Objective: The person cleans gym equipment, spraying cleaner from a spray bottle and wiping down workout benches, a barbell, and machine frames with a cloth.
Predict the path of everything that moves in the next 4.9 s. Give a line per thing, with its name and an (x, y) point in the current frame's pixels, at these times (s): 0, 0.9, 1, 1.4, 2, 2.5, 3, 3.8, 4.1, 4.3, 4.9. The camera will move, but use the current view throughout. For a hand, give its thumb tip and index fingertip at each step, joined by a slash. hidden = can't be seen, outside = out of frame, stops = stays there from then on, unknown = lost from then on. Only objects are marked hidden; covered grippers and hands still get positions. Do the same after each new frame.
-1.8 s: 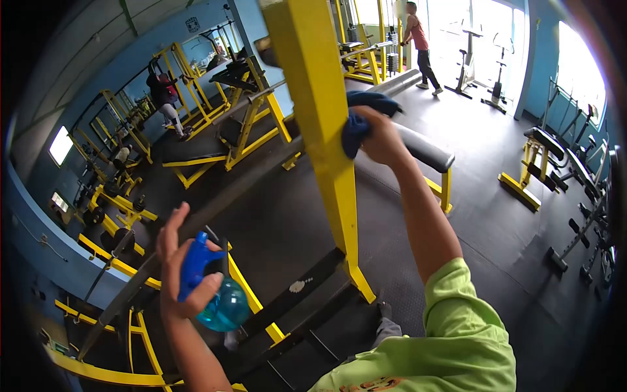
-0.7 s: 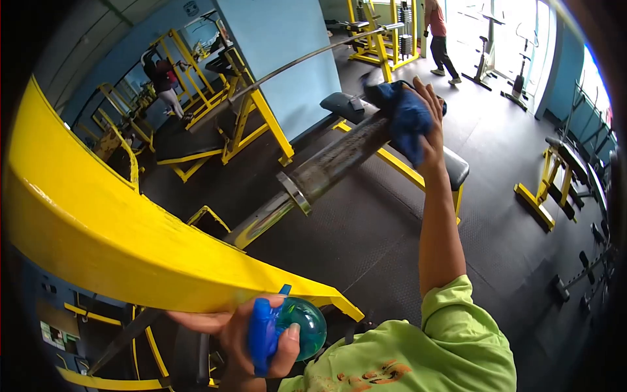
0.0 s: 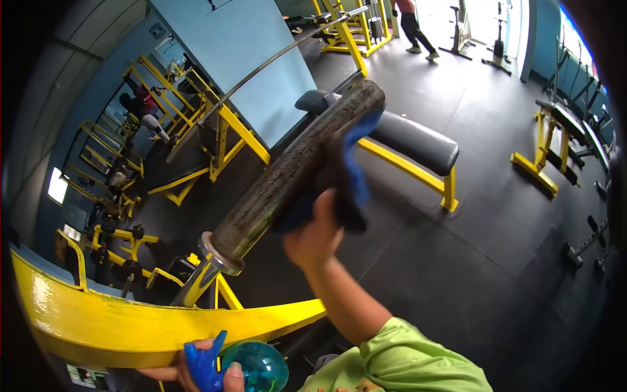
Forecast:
teal spray bottle with blue trigger: (243, 367) outside outside outside hidden hidden hidden outside outside outside outside
blue and dark gray cloth: (341, 176) (330, 363) (309, 388) outside outside outside hidden outside outside outside outside
left hand: (237, 369)/(202, 335) outside outside outside outside unknown
right hand: (355, 175)/(334, 149) (331, 361)/(320, 358) outside/(301, 382) outside outside outside unknown

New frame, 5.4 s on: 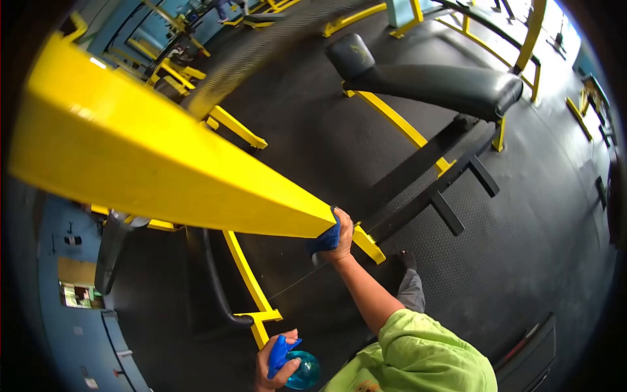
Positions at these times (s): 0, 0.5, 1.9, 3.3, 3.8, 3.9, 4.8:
teal spray bottle with blue trigger: (295, 366) (302, 353) (388, 269) (362, 283) (362, 287) (364, 287) (413, 261)
blue and dark gray cloth: (326, 236) (340, 180) (419, 160) (353, 205) (357, 240) (378, 223) (470, 141)
left hand: (299, 364)/(295, 342) (301, 350)/(296, 330) (391, 264)/(384, 242) (365, 273)/(357, 257) (366, 280)/(364, 262) (368, 281)/(368, 263) (415, 255)/(414, 237)
right hand: (316, 226)/(337, 210) (321, 177)/(313, 151) (424, 168)/(425, 146) (332, 201)/(336, 209) (365, 231)/(350, 236) (387, 214)/(372, 216) (467, 139)/(456, 139)

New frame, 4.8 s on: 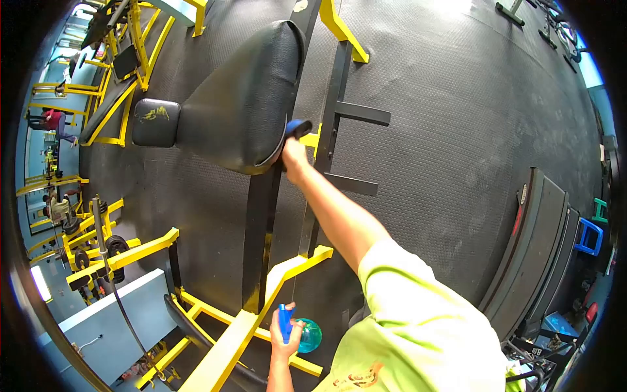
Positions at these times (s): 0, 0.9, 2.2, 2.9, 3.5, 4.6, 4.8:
teal spray bottle with blue trigger: (301, 332) (388, 376) (383, 283) (373, 292) (370, 273) stops
blue and dark gray cloth: (295, 133) (361, 359) (291, 270) (274, 297) (263, 310) (330, 257) (340, 261)
left hand: (300, 324)/(290, 309) (388, 373)/(369, 364) (383, 280)/(374, 278) (371, 291)/(362, 286) (369, 273)/(361, 271) stops
right hand: (287, 139)/(280, 145) (377, 363)/(366, 353) (291, 279)/(289, 276) (272, 297)/(263, 301) (268, 308)/(256, 316) (332, 254)/(326, 256) (331, 265)/(327, 261)

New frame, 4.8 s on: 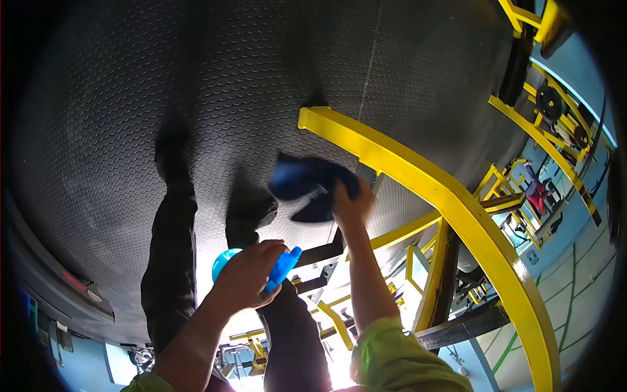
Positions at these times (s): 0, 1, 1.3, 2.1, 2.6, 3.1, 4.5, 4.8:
teal spray bottle with blue trigger: (257, 269) (264, 277) (268, 279) (276, 295) (273, 320) (240, 331) (265, 341) (265, 335)
blue and dark gray cloth: (312, 184) (358, 182) (357, 199) (365, 176) (337, 248) (322, 256) (318, 258) (279, 267)
left hand: (279, 285)/(285, 248) (273, 287)/(284, 261) (277, 287)/(286, 261) (283, 298)/(283, 275) (278, 318)/(280, 298) (245, 330)/(243, 309) (269, 341)/(272, 324) (268, 336)/(271, 318)
right hand: (337, 181)/(344, 182) (348, 196)/(381, 192) (344, 207)/(377, 199) (361, 183)/(389, 173) (339, 263)/(343, 254) (299, 256)/(307, 254) (319, 262)/(335, 256) (269, 280)/(281, 271)

